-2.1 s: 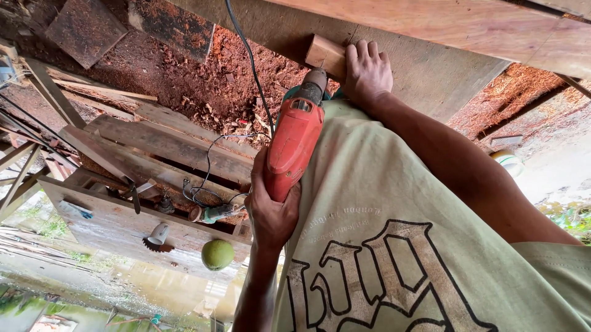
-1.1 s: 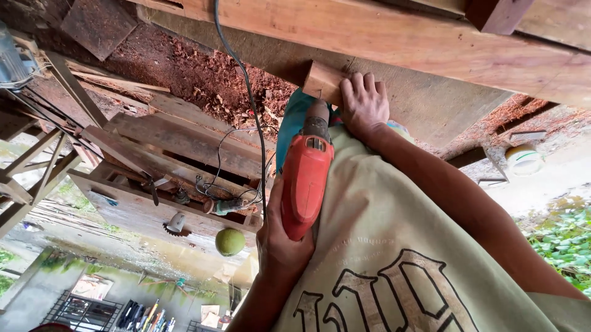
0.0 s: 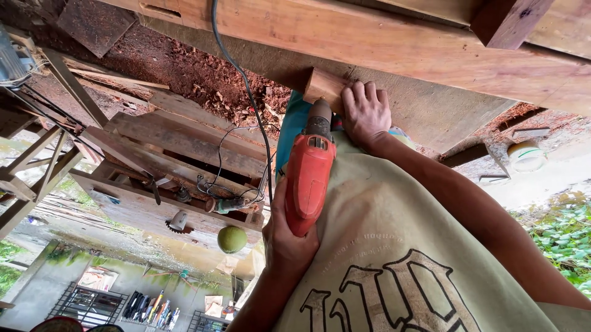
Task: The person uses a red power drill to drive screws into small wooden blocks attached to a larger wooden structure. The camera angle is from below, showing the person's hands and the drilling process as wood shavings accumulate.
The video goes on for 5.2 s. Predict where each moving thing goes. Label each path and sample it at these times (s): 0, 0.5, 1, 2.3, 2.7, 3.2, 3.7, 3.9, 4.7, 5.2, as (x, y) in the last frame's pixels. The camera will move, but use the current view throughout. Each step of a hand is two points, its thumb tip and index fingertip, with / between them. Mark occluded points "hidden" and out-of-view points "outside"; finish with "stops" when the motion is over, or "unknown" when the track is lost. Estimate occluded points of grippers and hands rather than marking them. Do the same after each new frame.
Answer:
red power drill: (308, 176) (308, 177) (298, 196) (258, 201) (263, 210) (269, 203) (277, 191) stops
light orange-brown wooden block: (331, 90) (330, 91) (328, 89) (334, 85) (326, 77) stops
left hand: (305, 215)/(280, 181) (302, 223)/(282, 179) (300, 242)/(267, 208) (269, 227)/(237, 206) (271, 240)/(238, 218) (273, 240)/(242, 214) (281, 230)/(247, 201) (281, 229)/(247, 200) (280, 227)/(245, 199) (272, 229)/(246, 195)
right hand: (346, 102)/(351, 91) (350, 100)/(351, 96) (348, 100)/(349, 92) (353, 99)/(349, 72) (343, 87)/(345, 71) (340, 85)/(348, 74) stops

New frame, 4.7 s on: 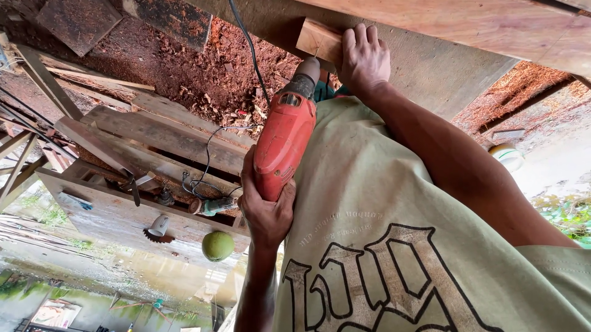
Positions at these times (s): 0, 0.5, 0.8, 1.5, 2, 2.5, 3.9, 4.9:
red power drill: (284, 136) (287, 131) (296, 120) (310, 121) (311, 115) (312, 111) (282, 150) (255, 167)
light orange-brown wooden block: (325, 42) (326, 40) (328, 40) (328, 38) (328, 36) (327, 38) (323, 43) outside
left hand: (289, 180)/(251, 148) (281, 179)/(254, 137) (285, 171)/(262, 117) (306, 170)/(279, 120) (303, 162)/(280, 110) (306, 155)/(282, 111) (287, 201)/(246, 162) (273, 196)/(233, 177)
right hand: (340, 55)/(350, 43) (339, 51)/(350, 41) (344, 51)/(351, 45) (350, 54)/(350, 49) (350, 52)/(349, 40) (348, 55)/(349, 44) (339, 55)/(342, 44) outside

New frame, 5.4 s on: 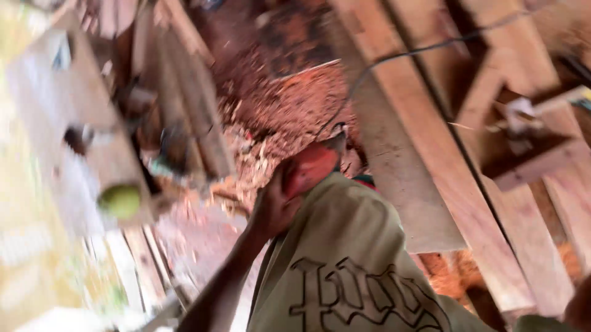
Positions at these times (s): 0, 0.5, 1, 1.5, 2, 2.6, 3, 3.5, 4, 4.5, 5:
red power drill: (311, 168) (304, 162) (315, 164) (322, 168) (324, 173) (329, 180) (311, 192) (317, 192) (292, 180) (316, 190) (316, 190)
reddish-brown wooden block: (514, 179) (433, 164) (376, 154) (372, 153) (369, 154) (341, 140) stops
left hand: (298, 195)/(289, 157) (293, 190)/(291, 149) (297, 190)/(297, 152) (304, 195)/(300, 155) (301, 201)/(302, 161) (316, 213)/(320, 168) (305, 224)/(296, 176) (309, 230)/(299, 178) (282, 210)/(271, 177) (297, 214)/(298, 177) (300, 215)/(295, 176)
right hand: (550, 72)/(562, 57) (561, 204)/(539, 188) (370, 176)/(385, 165) (371, 164)/(384, 162) (366, 172)/(379, 165) (350, 159)/(337, 155) (325, 172)/(321, 159) (329, 176)/(327, 157) (320, 180)/(325, 168) (357, 166)/(356, 170) (361, 164)/(357, 173)

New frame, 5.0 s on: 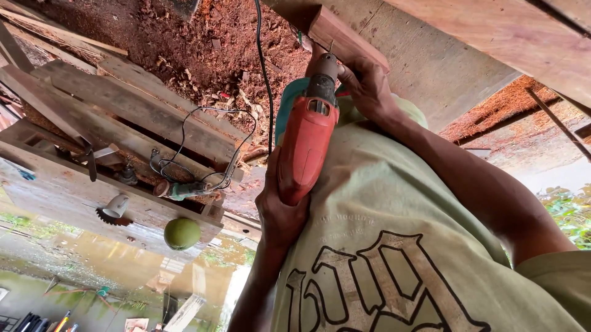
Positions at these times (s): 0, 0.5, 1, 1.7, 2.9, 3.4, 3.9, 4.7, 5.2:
red power drill: (307, 142) (307, 143) (308, 144) (318, 121) (327, 120) (327, 113) (328, 113) (328, 110) (327, 106)
reddish-brown wooden block: (348, 42) (348, 42) (348, 42) (340, 38) (338, 47) stops
left hand: (307, 187)/(273, 151) (310, 185)/(274, 151) (308, 187)/(274, 152) (321, 172)/(287, 126) (319, 169)/(293, 112) (317, 162)/(295, 106) (317, 159)/(294, 104) (319, 155)/(296, 101) (324, 154)/(298, 103)
right hand: (335, 68)/(340, 78) (335, 67)/(344, 80) (336, 68)/(341, 78) (345, 76)/(366, 39) (340, 63)/(363, 38) (341, 67)/(362, 39) (344, 65)/(362, 40) (349, 68)/(360, 41) (347, 69)/(362, 49)

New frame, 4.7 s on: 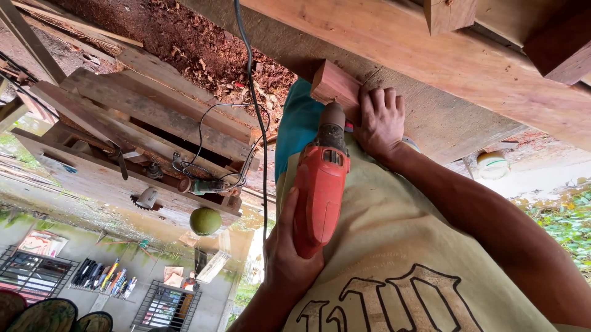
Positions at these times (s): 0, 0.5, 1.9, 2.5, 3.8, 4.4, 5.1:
red power drill: (320, 194) (320, 189) (262, 223) (250, 218) (304, 212) stops
reddish-brown wooden block: (341, 90) (340, 87) (345, 95) (349, 87) (358, 93) stops
left hand: (312, 231)/(289, 194) (316, 230)/(291, 193) (278, 261)/(235, 226) (264, 248)/(229, 226) (301, 250)/(270, 219) (303, 247)/(273, 215) (304, 246)/(273, 214)
right hand: (352, 112)/(365, 86) (351, 111)/(367, 93) (346, 103)/(339, 76) (354, 93)/(366, 78) (338, 133)/(366, 76) (345, 133)/(367, 80) (345, 134)/(367, 82)

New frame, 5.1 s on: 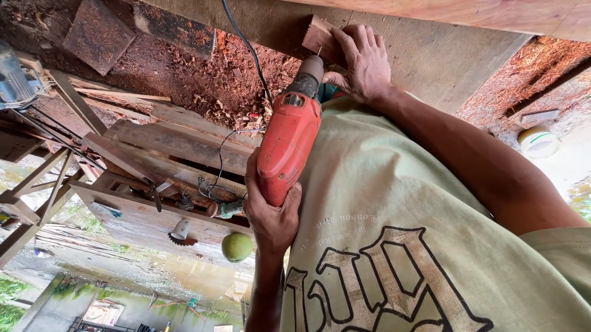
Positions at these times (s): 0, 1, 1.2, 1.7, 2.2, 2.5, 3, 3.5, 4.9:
red power drill: (288, 142) (306, 131) (310, 128) (307, 127) (311, 122) (312, 120) (314, 121) (313, 119) (311, 116)
left hand: (295, 185)/(256, 152) (303, 179)/(273, 133) (310, 176)/(278, 131) (308, 172)/(273, 128) (309, 166)/(277, 122) (307, 162)/(278, 118) (310, 162)/(279, 120) (312, 160)/(280, 118) (316, 170)/(279, 126)
right hand: (322, 79)/(334, 28) (348, 63)/(355, 44) (352, 69)/(355, 46) (345, 65)/(355, 40) (348, 69)/(353, 38) (349, 71)/(354, 41) (352, 70)/(353, 40) (351, 69)/(352, 39) (352, 64)/(353, 48)

